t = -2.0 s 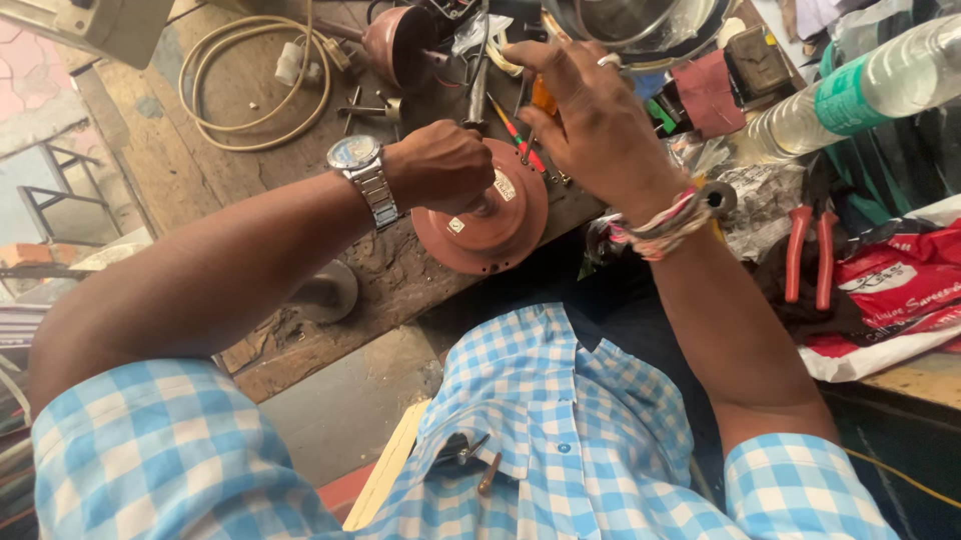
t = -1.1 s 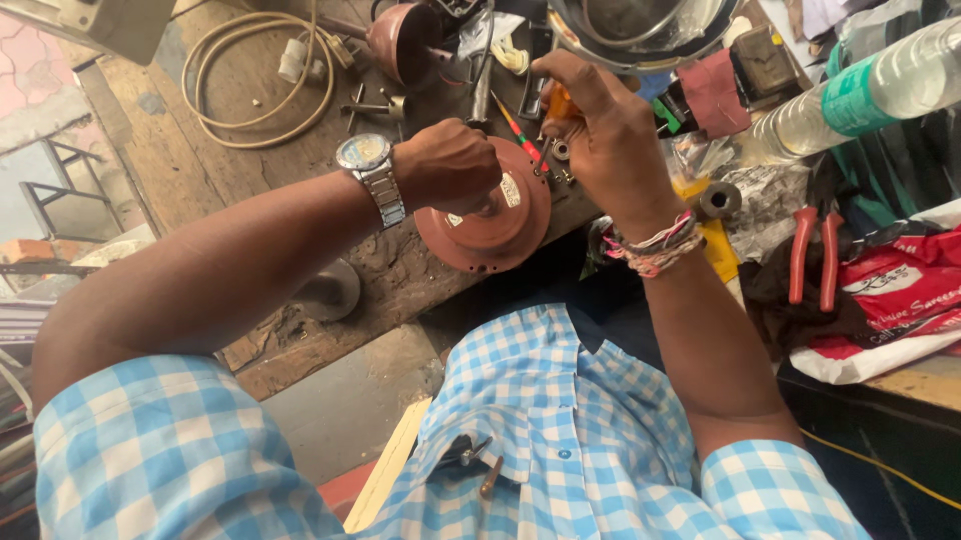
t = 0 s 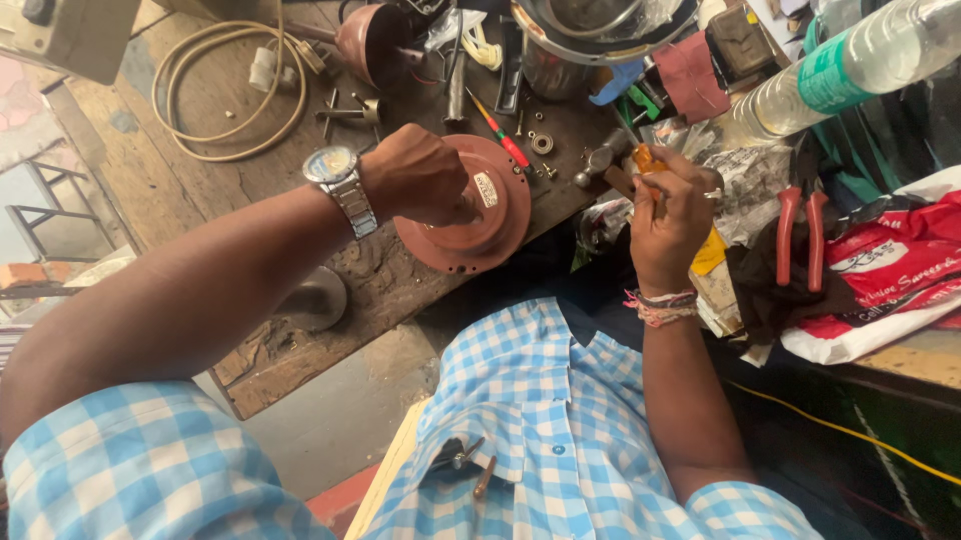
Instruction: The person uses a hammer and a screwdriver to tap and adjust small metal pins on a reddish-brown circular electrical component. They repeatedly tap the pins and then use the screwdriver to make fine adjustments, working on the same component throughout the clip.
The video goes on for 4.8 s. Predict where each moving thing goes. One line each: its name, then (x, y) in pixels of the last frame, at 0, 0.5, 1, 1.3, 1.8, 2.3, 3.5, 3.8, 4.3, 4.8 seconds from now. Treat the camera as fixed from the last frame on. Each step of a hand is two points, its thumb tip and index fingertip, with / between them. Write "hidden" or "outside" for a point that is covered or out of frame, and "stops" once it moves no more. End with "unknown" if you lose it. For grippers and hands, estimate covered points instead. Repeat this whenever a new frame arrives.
orange-handled screwdriver: (644, 158) (608, 132) (562, 140) (562, 140) (562, 140) (565, 133) (616, 140) stops
left hand: (463, 211)/(419, 199) (465, 207)/(456, 188) (451, 195)/(428, 196) (466, 206)/(433, 191) stops
right hand: (634, 176)/(648, 176) (601, 185)/(607, 158) (511, 217)/(524, 191) (497, 269)/(500, 203) (549, 200)/(552, 165) (553, 170)/(561, 158) (554, 186)/(554, 170) (553, 165)/(553, 171) (526, 221)/(525, 212) (515, 241)/(522, 236)

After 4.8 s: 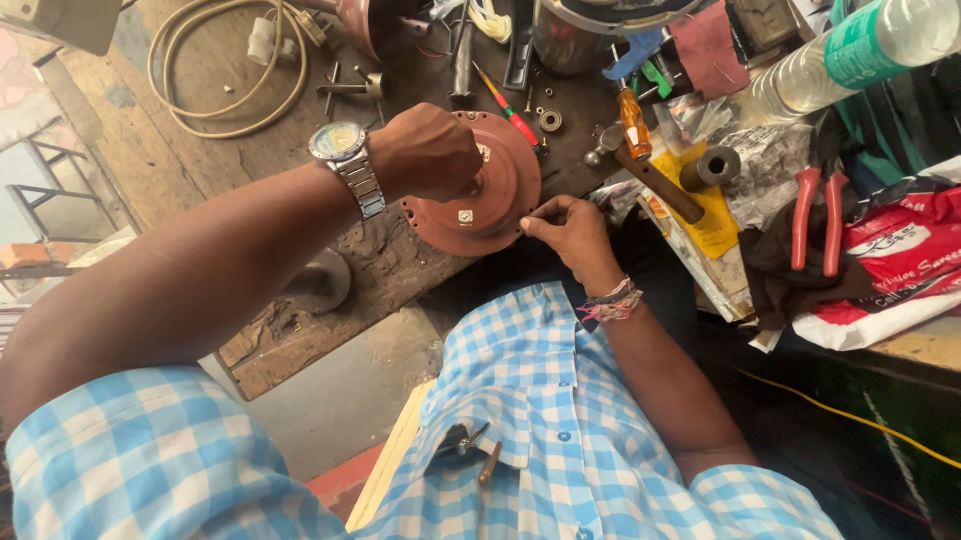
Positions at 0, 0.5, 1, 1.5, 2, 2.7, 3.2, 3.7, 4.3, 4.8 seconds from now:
right hand: (522, 222)/(530, 217) (526, 222)/(532, 218) (514, 239)/(533, 210) (553, 148)/(548, 136) (548, 143)/(550, 138) (531, 149)/(534, 149) (523, 142)/(528, 141) (515, 150)/(524, 143) stops

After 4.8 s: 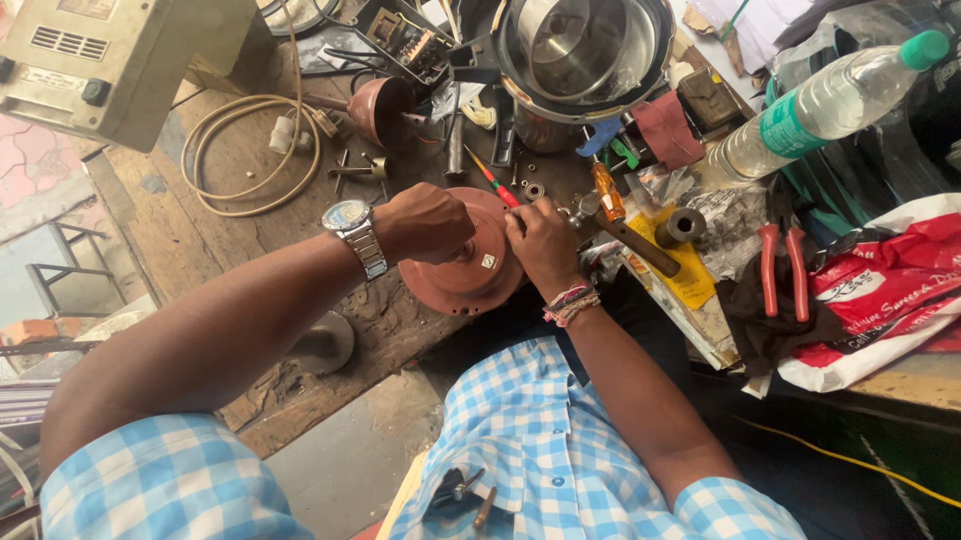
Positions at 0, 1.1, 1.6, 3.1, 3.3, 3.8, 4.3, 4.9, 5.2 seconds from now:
orange-handled screwdriver: (607, 187) (607, 187) (607, 187) (607, 187) (605, 168) (597, 191) (644, 204) (524, 151) (507, 138)
left hand: (458, 249)/(440, 240) (457, 252)/(438, 242) (456, 250)/(436, 237) (456, 245)/(434, 233) (450, 233)/(424, 222) (475, 361)/(486, 310) (463, 245)/(401, 222) (474, 214)/(472, 188) (474, 213)/(473, 185)
right hand: (506, 218)/(515, 216) (516, 263)/(547, 241) (533, 247)/(558, 226) (538, 243)/(536, 238) (601, 206)/(604, 185) (591, 218)/(599, 190) (622, 223)/(657, 193) (508, 162)/(515, 107) (483, 147)/(494, 94)

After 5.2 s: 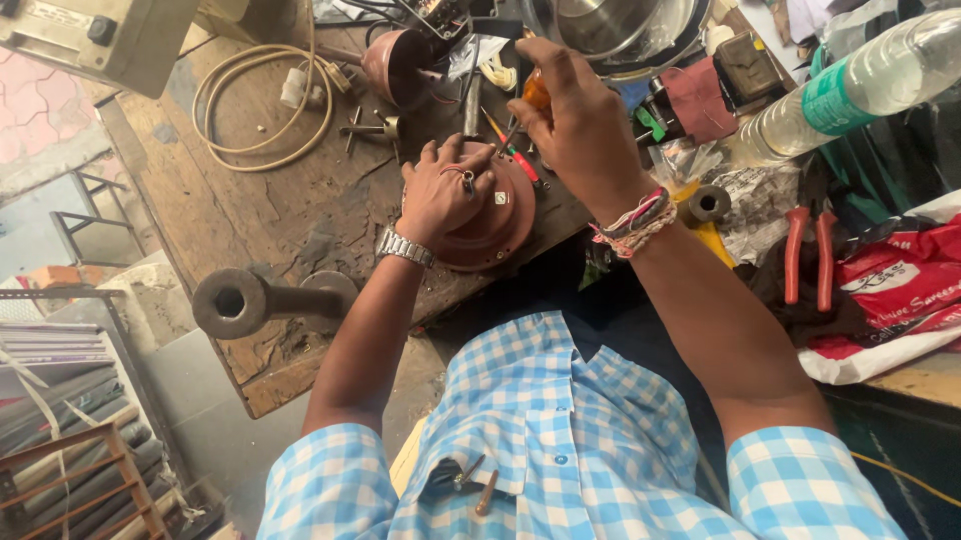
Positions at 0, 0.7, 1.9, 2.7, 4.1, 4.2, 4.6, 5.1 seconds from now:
orange-handled screwdriver: (535, 96) (533, 94) (508, 68) (523, 72) (535, 109) (549, 120) (579, 105) (543, 91)
right hand: (509, 104)/(526, 43) (508, 100)/(524, 40) (484, 89)/(490, 2) (515, 90)/(501, 21) (527, 119)/(527, 81) (544, 131)/(547, 95) (570, 112)/(586, 56) (531, 94)/(540, 42)

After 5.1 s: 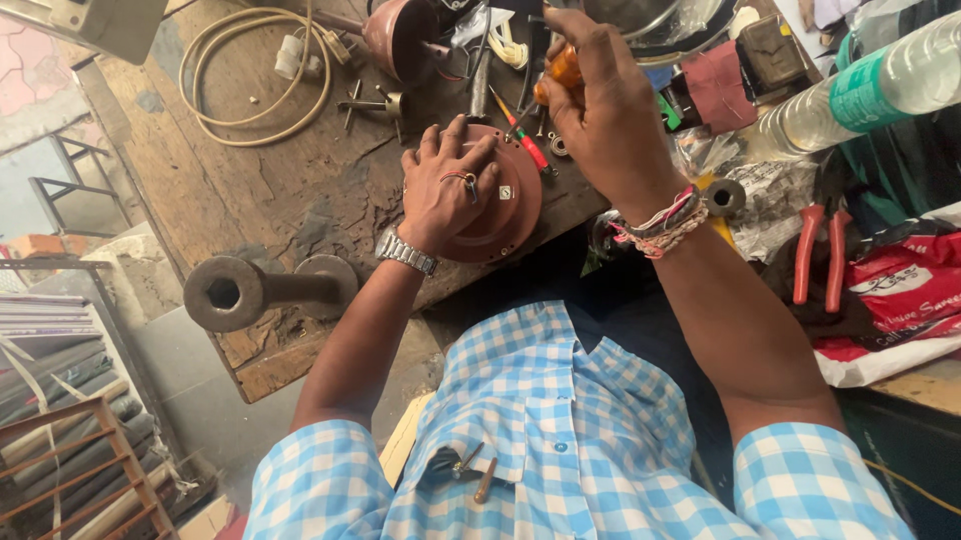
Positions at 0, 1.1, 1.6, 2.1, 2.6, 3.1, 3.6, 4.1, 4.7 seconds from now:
reddish-brown round fan motor housing: (476, 195) (477, 192) (480, 195) (477, 201) (478, 196) (474, 198) (470, 224) (476, 221) (494, 188)
orange-handled screwdriver: (557, 77) (531, 94) (631, 124) (650, 151) (716, 154) (681, 148) (683, 161) stops
left hand: (493, 170)/(493, 138) (493, 168)/(494, 134) (493, 174)/(496, 139) (487, 183)/(490, 146) (485, 175)/(479, 139) (479, 179)/(457, 138) (470, 201)/(446, 168) (475, 196)/(455, 164) (495, 165)/(482, 129)
right hand: (544, 79)/(557, 23) (508, 102)/(510, 47) (611, 128)/(649, 93) (641, 157)/(673, 135) (690, 173)/(705, 168) (642, 198)/(650, 174) (516, 140)/(511, 129) (548, 145)/(552, 141) (628, 125)/(642, 119)

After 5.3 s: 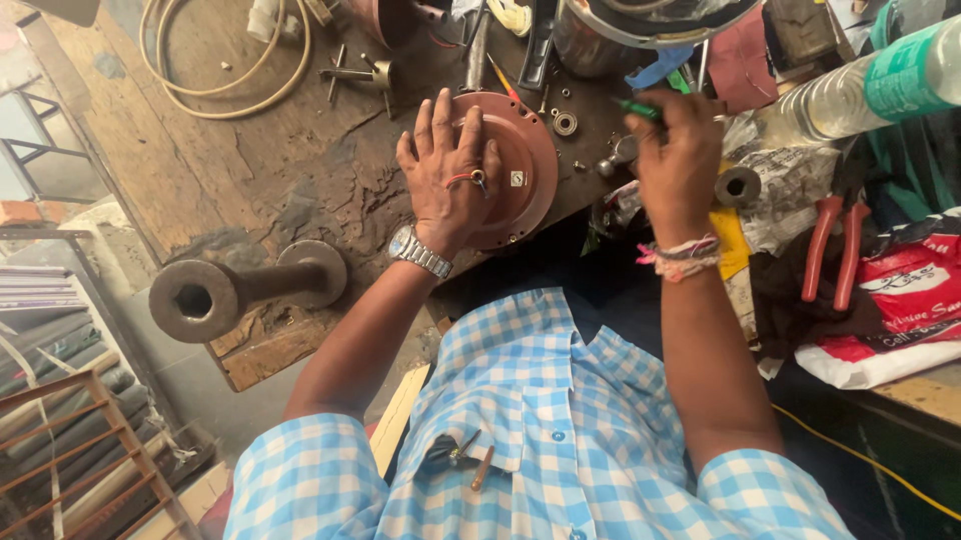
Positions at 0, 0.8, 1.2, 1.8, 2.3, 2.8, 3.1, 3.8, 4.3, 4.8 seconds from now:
small green screwdriver: (640, 108) hidden hidden hidden (642, 151) (581, 219) hidden hidden hidden hidden
right hand: (626, 115)/(646, 102) (525, 91)/(512, 64) (489, 106)/(490, 84) (474, 106)/(474, 75) (626, 147)/(637, 126) (561, 218)/(556, 199) (518, 234)/(522, 217) (517, 238)/(516, 219) (583, 181)/(590, 167) (589, 147)/(587, 135)

